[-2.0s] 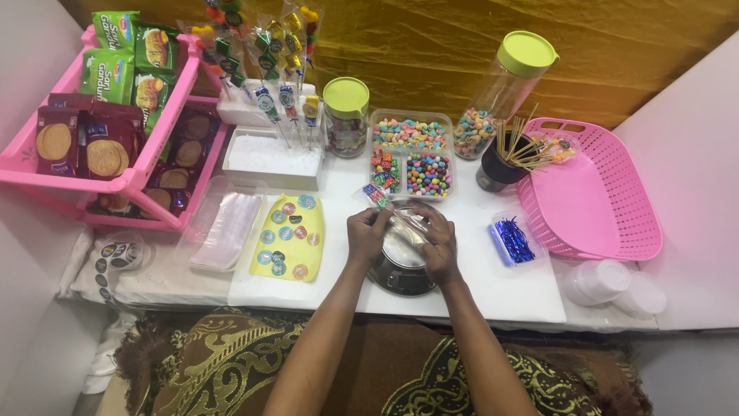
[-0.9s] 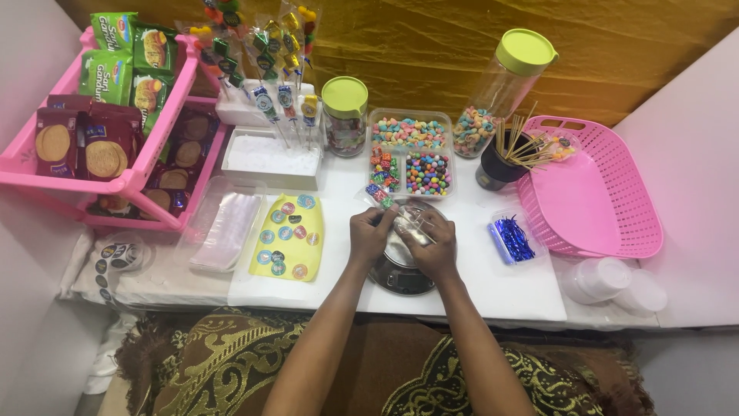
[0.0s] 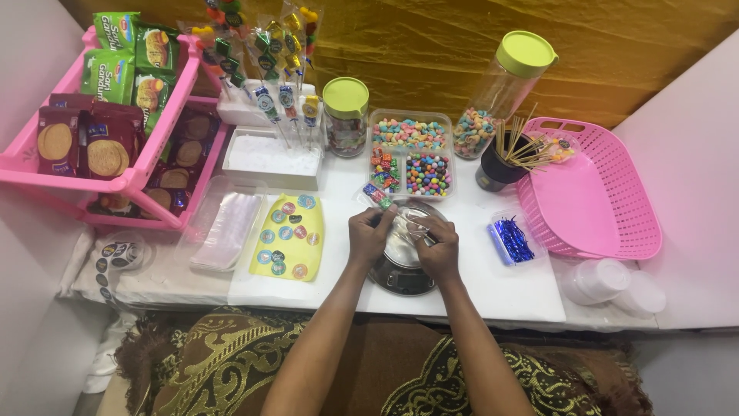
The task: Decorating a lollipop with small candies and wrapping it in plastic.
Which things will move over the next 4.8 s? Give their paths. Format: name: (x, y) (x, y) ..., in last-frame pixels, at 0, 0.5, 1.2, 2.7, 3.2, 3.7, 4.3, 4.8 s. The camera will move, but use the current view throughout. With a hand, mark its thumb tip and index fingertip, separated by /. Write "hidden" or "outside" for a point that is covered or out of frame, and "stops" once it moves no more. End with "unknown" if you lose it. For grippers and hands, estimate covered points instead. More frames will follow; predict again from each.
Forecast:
candy skewer in clear plastic wrapper: (390, 207) (389, 207) (415, 233) (413, 241) stops
left hand: (396, 208)/(394, 219) (390, 208)/(392, 220) (421, 238)/(412, 239) (419, 229)/(410, 237) (344, 224)/(345, 223) (298, 234)/(297, 226) stops
right hand: (409, 229)/(410, 224) (415, 227)/(413, 227) (421, 220)/(424, 217) (420, 218)/(424, 207) (417, 218)/(420, 210) stops

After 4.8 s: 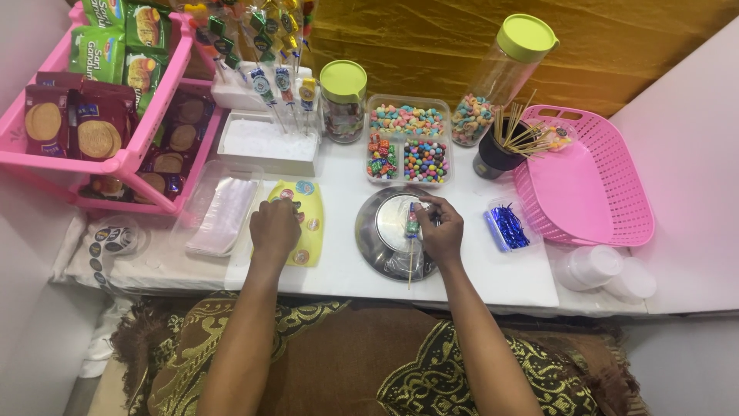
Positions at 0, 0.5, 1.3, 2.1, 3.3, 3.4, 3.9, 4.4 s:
round pink sticker: hidden (394, 211) (415, 205) (416, 205) hidden hidden hidden hidden
left hand: (290, 219)/(294, 216) (387, 207)/(392, 200) (414, 207)/(414, 197) (416, 212)/(408, 208) (426, 214)/(420, 211) (426, 214)/(421, 210) (425, 213)/(423, 208) (423, 209)/(419, 202)
right hand: (416, 207)/(419, 199) (418, 207)/(422, 203) (419, 209)/(419, 203) (421, 206)/(422, 201) (429, 202)/(439, 190) (431, 201)/(437, 190) (435, 200)/(424, 199) (430, 203)/(427, 196)

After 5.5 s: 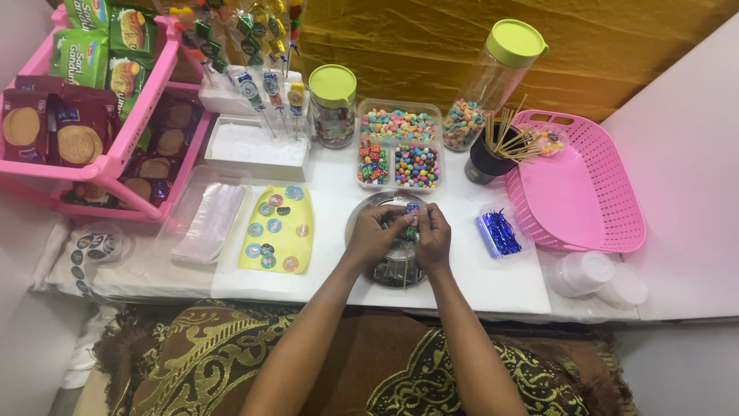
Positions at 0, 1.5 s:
left hand: (415, 220)/(409, 212) (404, 238)/(401, 234)
right hand: (422, 206)/(411, 220) (443, 210)/(424, 211)

